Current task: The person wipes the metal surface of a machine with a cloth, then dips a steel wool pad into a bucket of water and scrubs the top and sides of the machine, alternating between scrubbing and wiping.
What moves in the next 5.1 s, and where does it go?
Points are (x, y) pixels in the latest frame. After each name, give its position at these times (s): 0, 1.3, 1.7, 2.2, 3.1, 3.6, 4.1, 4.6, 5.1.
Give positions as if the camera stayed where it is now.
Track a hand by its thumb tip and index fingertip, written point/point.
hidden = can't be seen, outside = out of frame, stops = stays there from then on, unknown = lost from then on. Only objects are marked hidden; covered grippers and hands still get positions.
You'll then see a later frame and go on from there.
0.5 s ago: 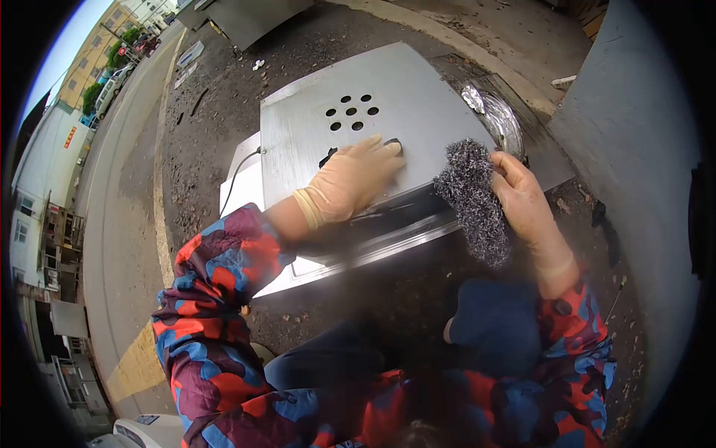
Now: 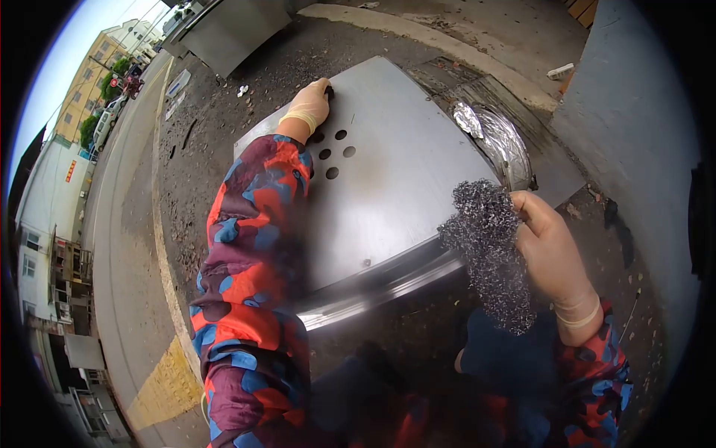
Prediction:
black cloth: (328, 92) (390, 114) (370, 60) (391, 147) (268, 401) (237, 425) (254, 422) (237, 393) (234, 380)
steel wool pad: (490, 249) (502, 236) (499, 231) (507, 262) (438, 284) (415, 206) (247, 256) (255, 205) (234, 199)
left hand: (324, 96)/(329, 86) (376, 130)/(383, 100) (362, 65)/(363, 55) (448, 161)/(461, 137) (267, 404)/(266, 392) (227, 428)/(221, 414) (243, 425)/(246, 408) (226, 396)/(227, 379) (229, 386)/(230, 371)
right hand: (506, 225)/(494, 211) (519, 209)/(509, 192) (520, 212)/(508, 188) (534, 232)/(517, 207) (460, 262)/(424, 237) (418, 200)/(416, 165) (267, 259)/(260, 240) (258, 207)/(258, 200) (245, 205)/(243, 200)

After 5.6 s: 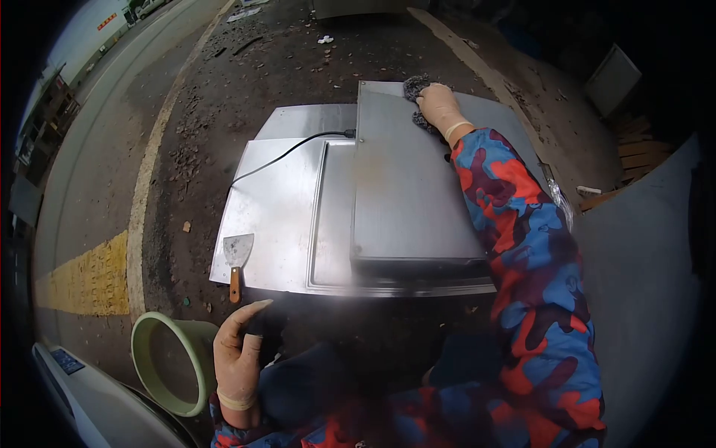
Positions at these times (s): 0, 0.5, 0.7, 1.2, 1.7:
black cloth: (266, 330) (266, 324) (282, 313) (289, 317) (288, 318)
steel wool pad: (418, 96) (454, 103) (366, 94) (455, 101) (495, 103)
left hand: (263, 327)/(267, 308) (258, 324)/(262, 307) (270, 316)/(272, 299) stops
right hand: (415, 99)/(420, 98) (449, 104)/(451, 101) (379, 98)/(382, 97) (456, 105)/(459, 105) (497, 101)/(497, 99)

